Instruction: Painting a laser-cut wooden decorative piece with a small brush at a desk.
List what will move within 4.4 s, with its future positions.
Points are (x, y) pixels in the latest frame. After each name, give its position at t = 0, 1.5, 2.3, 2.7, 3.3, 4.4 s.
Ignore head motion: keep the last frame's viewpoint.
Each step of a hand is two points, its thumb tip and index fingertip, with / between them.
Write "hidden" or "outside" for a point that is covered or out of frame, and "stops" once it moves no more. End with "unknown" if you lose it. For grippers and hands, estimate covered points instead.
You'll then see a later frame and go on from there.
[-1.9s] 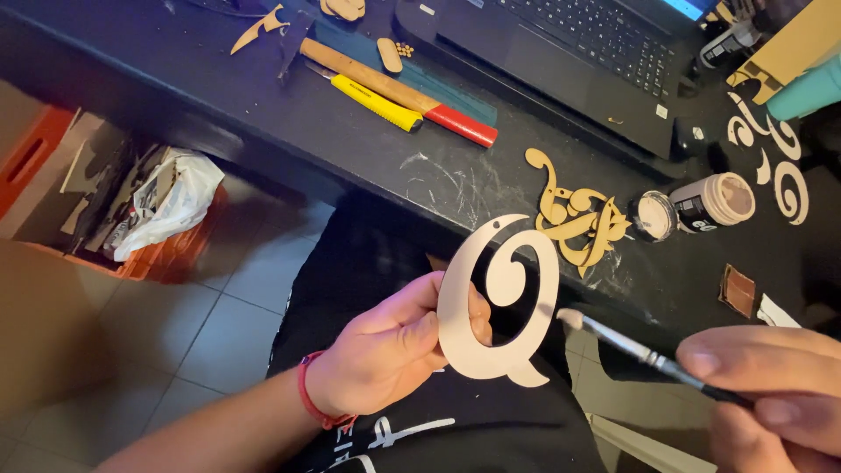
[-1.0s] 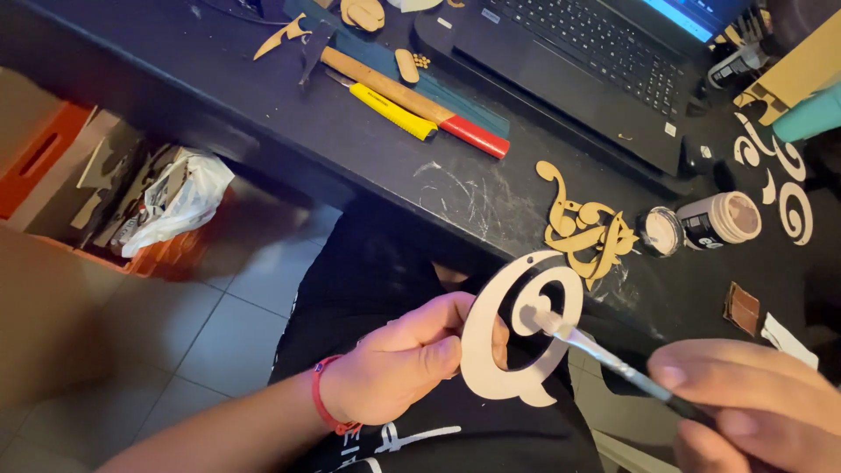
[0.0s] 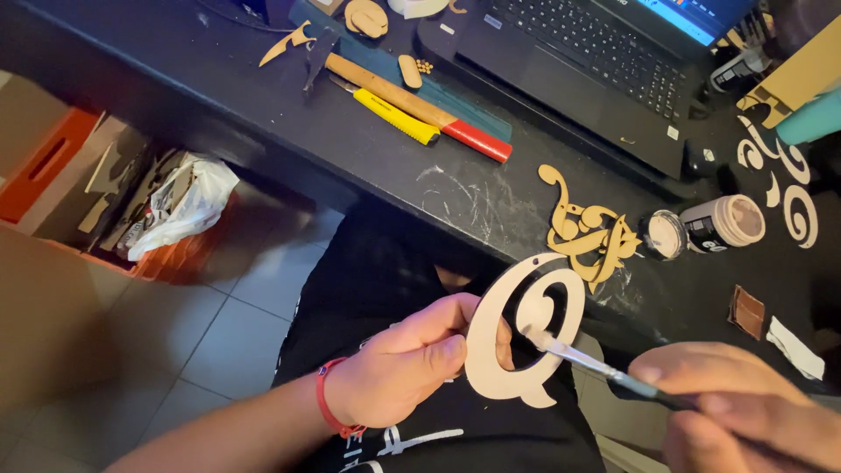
pale pink wooden letter Q: (524, 330) (527, 331) (524, 306) (526, 307) (516, 304) (516, 310)
small black-handled paintbrush: (683, 406) (699, 418) (645, 448) (645, 457) (664, 427) (691, 414)
left hand: (464, 346)/(502, 342) (462, 344)/(500, 338) (467, 335)/(498, 328) (470, 334)/(498, 329) (462, 323)/(497, 316) (462, 332)/(492, 334)
right hand: (695, 422)/(713, 405) (722, 414)/(721, 433) (621, 462)/(661, 457) outside/(644, 457) (647, 428)/(683, 456) (678, 412)/(720, 442)

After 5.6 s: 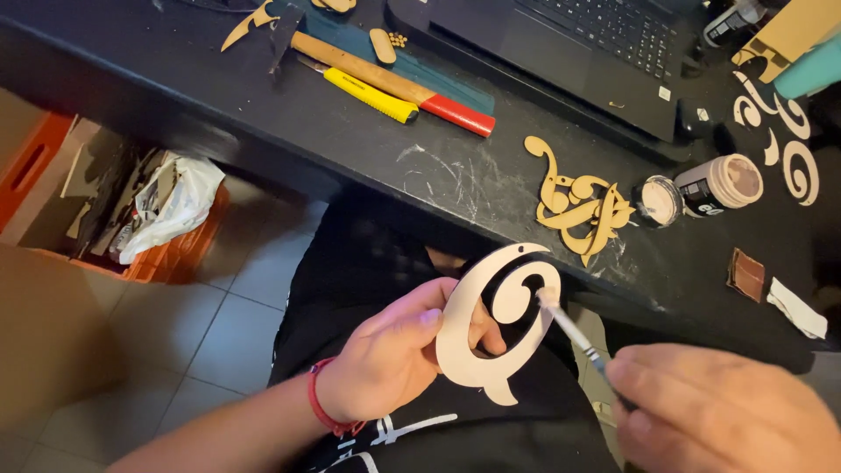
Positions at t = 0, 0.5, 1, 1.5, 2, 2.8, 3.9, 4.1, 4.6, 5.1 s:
pale pink wooden letter Q: (498, 323) (495, 330) (495, 318) (493, 304) (490, 289) (485, 300) (444, 224) stops
small black-handled paintbrush: (637, 410) (667, 408) (601, 439) (671, 409) (630, 396) (634, 371) (563, 228) (556, 225) (566, 174) (557, 153)
left hand: (445, 313)/(477, 321) (440, 313)/(468, 328) (445, 307)/(471, 317) (440, 300)/(465, 312) (442, 295)/(464, 304) (440, 294)/(459, 310) (412, 235)/(431, 228) (412, 233)/(434, 222) (411, 229)/(435, 227) (412, 231)/(431, 235)
right hand: (638, 443)/(629, 419) (635, 418)/(671, 413) (583, 437)/(587, 402) (660, 462)/(644, 379) (597, 406)/(611, 403) (603, 387)/(615, 369) (518, 212)/(521, 212) (508, 208)/(512, 209) (529, 191)/(531, 190) (525, 165)/(529, 166)

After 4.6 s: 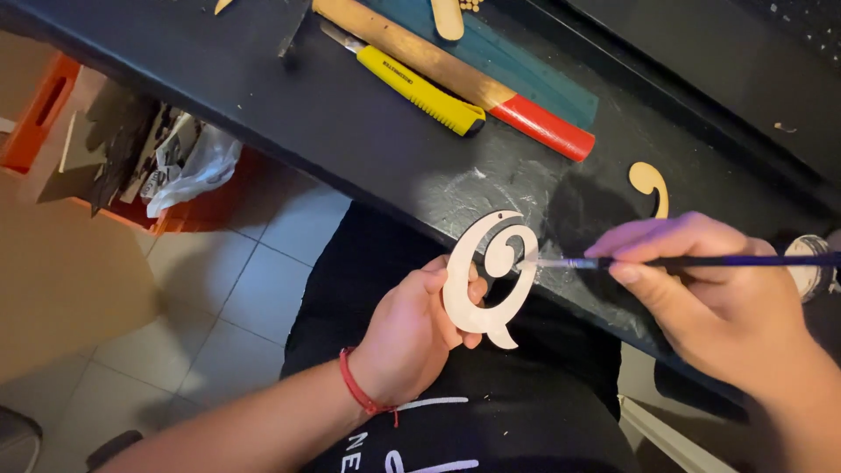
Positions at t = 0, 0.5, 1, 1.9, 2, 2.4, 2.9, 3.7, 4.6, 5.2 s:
pale pink wooden letter Q: (490, 277) (491, 279) (491, 280) (494, 278) (493, 278) (493, 277) (492, 279) (492, 279) (515, 297) (579, 390)
small black-handled paintbrush: (683, 261) (681, 240) (670, 251) (555, 351) (556, 354) (614, 327) (615, 336) (584, 351) (732, 423) outside
left hand: (448, 275)/(479, 274) (449, 276)/(473, 285) (448, 278)/(475, 285) (457, 273)/(476, 283) (449, 274)/(474, 285) (453, 274)/(476, 281) (451, 278)/(476, 285) (453, 274)/(474, 283) (464, 302)/(487, 313) (507, 383)/(543, 389)
right hand: (620, 271)/(622, 267) (624, 243)/(629, 244) (598, 247)/(599, 248) (528, 331)/(534, 321) (534, 344)/(536, 332) (564, 316)/(571, 306) (557, 305)/(569, 300) (556, 341)/(562, 337) (708, 396)/(735, 431) outside

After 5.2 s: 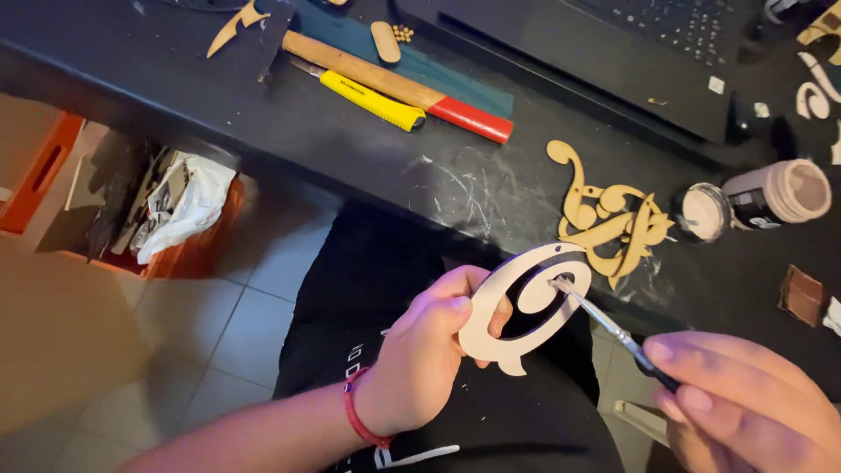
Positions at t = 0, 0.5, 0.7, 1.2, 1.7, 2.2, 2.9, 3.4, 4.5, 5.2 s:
pale pink wooden letter Q: (524, 306) (544, 357) (557, 364) (555, 363) (554, 378) (549, 368) (555, 377) (555, 378) (559, 389) (557, 386)
small black-handled paintbrush: (683, 392) outside (668, 467) (672, 457) outside (634, 458) outside outside outside outside
left hand: (466, 310)/(498, 314) (479, 340)/(518, 354) (493, 351)/(527, 370) (496, 350)/(526, 372) (498, 360)/(527, 383) (497, 352)/(526, 372) (494, 357)/(523, 384) (496, 357)/(523, 383) (501, 370)/(527, 395) (499, 375)/(526, 395)
right hand: (669, 395)/(689, 379) outside/(658, 454) (663, 471)/(661, 434) (648, 460)/(684, 465) (681, 454)/(704, 454) (617, 459)/(635, 462) (675, 455)/(670, 440) outside outside (731, 448)/outside

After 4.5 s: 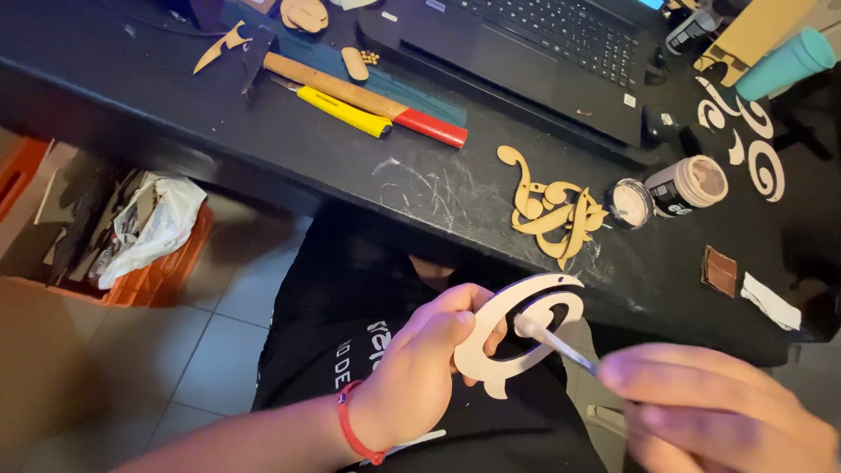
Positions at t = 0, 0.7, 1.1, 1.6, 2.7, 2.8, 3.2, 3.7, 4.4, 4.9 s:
pale pink wooden letter Q: (516, 332) (515, 335) (520, 338) (454, 283) (429, 260) stops
small black-handled paintbrush: (644, 403) (690, 382) (703, 398) (640, 268) (538, 196) (543, 200) (540, 208) (549, 221) (550, 214) (550, 222)
left hand: (466, 319)/(491, 345) (466, 329)/(491, 348) (468, 328)/(491, 352) (416, 268)/(433, 286) (397, 263)/(415, 265) stops
right hand: (640, 418)/(647, 394) (653, 364)/(663, 373) (686, 407)/(720, 416) (621, 274)/(638, 263) (515, 195)/(526, 201) (523, 195)/(531, 204) (507, 204)/(510, 217) (520, 216)/(524, 230) (535, 204)/(544, 211) (525, 212)/(535, 223)

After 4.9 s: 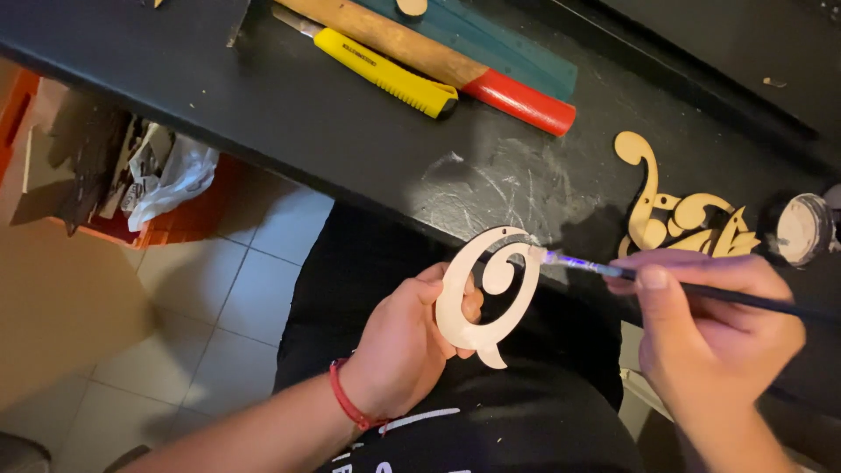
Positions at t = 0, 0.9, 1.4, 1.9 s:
pale pink wooden letter Q: (488, 294) (804, 335) outside outside
small black-handled paintbrush: (690, 288) outside outside outside
left hand: (450, 294)/(466, 301) (791, 348)/(778, 297) outside (814, 265)/(826, 267)
right hand: (650, 261)/(662, 281) outside outside outside

